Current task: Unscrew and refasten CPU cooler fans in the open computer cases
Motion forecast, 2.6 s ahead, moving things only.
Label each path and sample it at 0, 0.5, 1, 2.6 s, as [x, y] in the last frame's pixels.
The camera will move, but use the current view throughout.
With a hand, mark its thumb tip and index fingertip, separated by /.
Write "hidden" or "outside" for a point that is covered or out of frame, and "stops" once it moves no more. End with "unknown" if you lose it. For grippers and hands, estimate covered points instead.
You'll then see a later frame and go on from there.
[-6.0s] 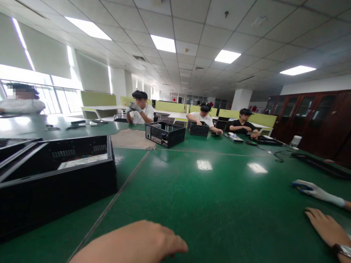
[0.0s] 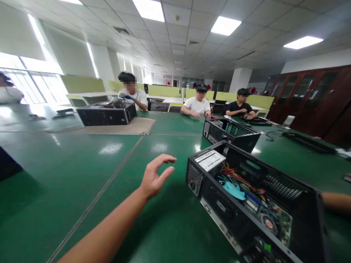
orange-handled screwdriver: hidden hidden [237, 192] [189, 214]
black computer case with teal fan: [252, 205] [241, 204] [174, 225] [148, 224]
left hand: [174, 169]/[178, 165] [225, 217]/[209, 196] [168, 242]/[169, 224] [146, 194]/[151, 182]

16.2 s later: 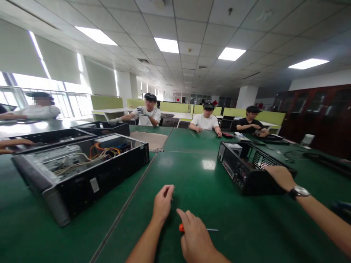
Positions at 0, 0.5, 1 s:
left hand: [172, 185]/[174, 190] [179, 187]/[180, 197] [182, 189]/[181, 200]
right hand: [186, 238]/[176, 210] [189, 234]/[180, 216] [186, 238]/[177, 218]

